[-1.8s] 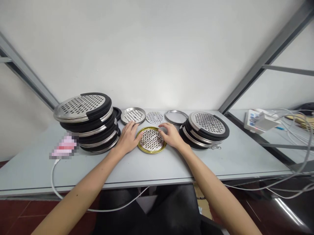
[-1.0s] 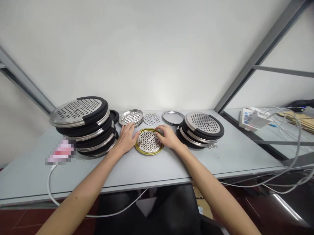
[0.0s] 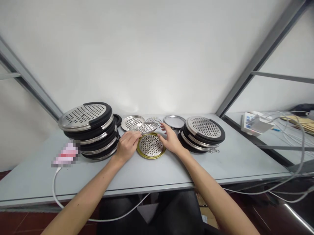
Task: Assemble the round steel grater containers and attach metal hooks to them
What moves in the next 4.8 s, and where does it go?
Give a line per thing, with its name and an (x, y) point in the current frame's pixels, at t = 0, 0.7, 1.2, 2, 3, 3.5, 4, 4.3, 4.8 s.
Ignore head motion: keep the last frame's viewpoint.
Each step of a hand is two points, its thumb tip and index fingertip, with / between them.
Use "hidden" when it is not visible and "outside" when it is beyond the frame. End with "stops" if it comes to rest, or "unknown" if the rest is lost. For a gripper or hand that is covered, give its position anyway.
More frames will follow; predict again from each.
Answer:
perforated steel lid: (145, 127) (149, 131) (148, 129) (151, 140) stops
left hand: (138, 137)/(142, 137) (139, 137)/(143, 132) (144, 142)/(133, 121) (147, 154)/(143, 131) (145, 157)/(141, 130) (145, 156)/(142, 132) stops
right hand: (159, 135)/(159, 123) (160, 131)/(159, 129) (161, 129)/(161, 126) (162, 133)/(160, 135) (160, 132)/(160, 136) (159, 134)/(160, 137) (152, 151)/(151, 132) (154, 160)/(151, 134) (153, 157)/(151, 133)

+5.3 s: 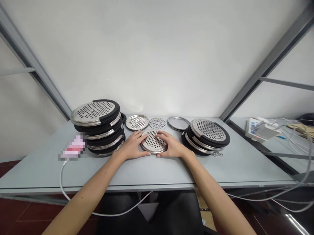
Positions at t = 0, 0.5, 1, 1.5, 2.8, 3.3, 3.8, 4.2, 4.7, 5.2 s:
perforated steel lid: (154, 142) (154, 141) (155, 140) (154, 135) (158, 136) (156, 132) (157, 135) (155, 130) (155, 134) (156, 134)
left hand: (150, 155)/(148, 135) (151, 156)/(149, 135) (151, 151)/(149, 134) (148, 141)/(148, 134) (147, 141)/(152, 134) (145, 136)/(147, 128) (147, 141)/(153, 135) (146, 136)/(147, 130) (147, 140)/(149, 132) (147, 140)/(150, 134)
right hand: (158, 158)/(155, 136) (156, 154)/(156, 133) (157, 156)/(156, 133) (162, 138)/(159, 133) (160, 141)/(158, 133) (161, 138)/(161, 134) (163, 138)/(160, 131) (165, 134)/(163, 126) (163, 137)/(161, 131) (166, 136)/(161, 131)

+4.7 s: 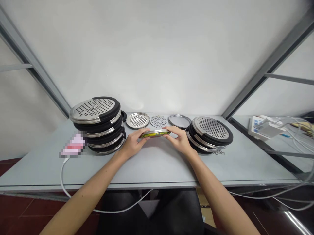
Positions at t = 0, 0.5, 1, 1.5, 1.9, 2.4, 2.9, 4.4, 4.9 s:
perforated steel lid: (156, 132) (157, 132) (157, 133) (157, 133) (158, 137) (157, 140) (157, 140) (161, 141) (160, 140)
left hand: (148, 138)/(150, 130) (147, 138)/(151, 132) (151, 142)/(155, 132) (152, 143)/(154, 133) (153, 148)/(156, 137) (152, 152)/(155, 141) (152, 153)/(156, 141) (154, 149)/(153, 135) (147, 130)/(145, 123)
right hand: (164, 136)/(163, 129) (167, 134)/(162, 129) (168, 133)/(162, 128) (167, 135)/(163, 130) (164, 150)/(158, 133) (161, 139)/(160, 132) (162, 140)/(160, 132) (159, 140)/(158, 134) (159, 143)/(158, 133)

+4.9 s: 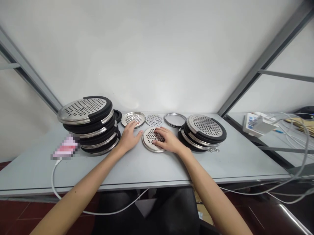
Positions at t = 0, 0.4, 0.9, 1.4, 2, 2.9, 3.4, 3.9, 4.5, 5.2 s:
perforated steel lid: (155, 139) (155, 139) (155, 139) (155, 139) (155, 139) (161, 135) (164, 132) (165, 128) (158, 131) (158, 132)
round black holder with half rim: (116, 116) (116, 116) (116, 115) (120, 113) (137, 115) (139, 131) (143, 135) (141, 136) (142, 142) (143, 138)
left hand: (141, 130)/(139, 123) (139, 120)/(132, 115) (132, 118)/(125, 117) (129, 115)/(131, 112) (140, 123)/(145, 113) (135, 143)/(143, 137) (135, 147)/(142, 142) (132, 149)/(138, 145) (137, 160)/(140, 152) (136, 148)/(141, 145)
right hand: (153, 142)/(153, 132) (153, 141)/(153, 132) (154, 141)/(153, 132) (154, 140)/(153, 132) (153, 141)/(155, 131) (155, 148)/(153, 130) (160, 142)/(153, 137) (163, 134)/(157, 126) (158, 139)/(151, 131) (155, 139)/(151, 134)

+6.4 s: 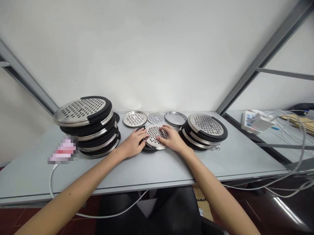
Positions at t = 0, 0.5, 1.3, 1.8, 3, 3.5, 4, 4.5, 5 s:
left hand: (145, 140)/(151, 136) (148, 143)/(149, 135) (148, 151)/(146, 134) (148, 153)/(148, 129) (147, 150)/(145, 129) (147, 150)/(145, 129) (147, 152)/(145, 130) (148, 151)/(144, 131) (147, 154)/(145, 133)
right hand: (157, 138)/(159, 130) (158, 136)/(158, 130) (159, 134)/(160, 128) (155, 140)/(155, 129) (161, 150)/(158, 127) (161, 150)/(158, 127) (159, 150)/(159, 127) stops

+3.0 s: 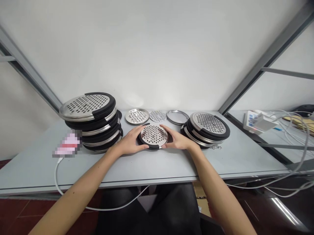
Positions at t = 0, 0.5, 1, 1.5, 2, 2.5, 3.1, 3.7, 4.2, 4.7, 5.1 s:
perforated steel lid: (154, 135) (154, 135) (153, 134) (153, 134) (154, 134) (153, 131) (154, 133) (153, 129) (170, 112) (219, 113) (212, 115)
round black holder with half rim: (152, 137) (153, 137) (152, 136) (152, 136) (152, 136) (152, 134) (153, 135) (153, 133) (170, 115) (218, 115) (210, 117)
left hand: (148, 147)/(147, 126) (149, 147)/(147, 126) (149, 149)/(147, 127) (149, 148)/(146, 128) (149, 151)/(147, 130) (147, 139)/(149, 132) (148, 146)/(151, 135) (147, 138)/(148, 131) (137, 129)/(141, 122) (142, 132)/(146, 133) (142, 133)/(146, 134)
right hand: (163, 147)/(160, 124) (162, 147)/(160, 124) (160, 147)/(161, 124) (159, 147)/(160, 124) (159, 148)/(160, 124) (161, 137)/(158, 124) (156, 149)/(152, 133) (157, 141)/(153, 131) (177, 125)/(177, 114) (218, 121)/(219, 111) (207, 123)/(206, 115)

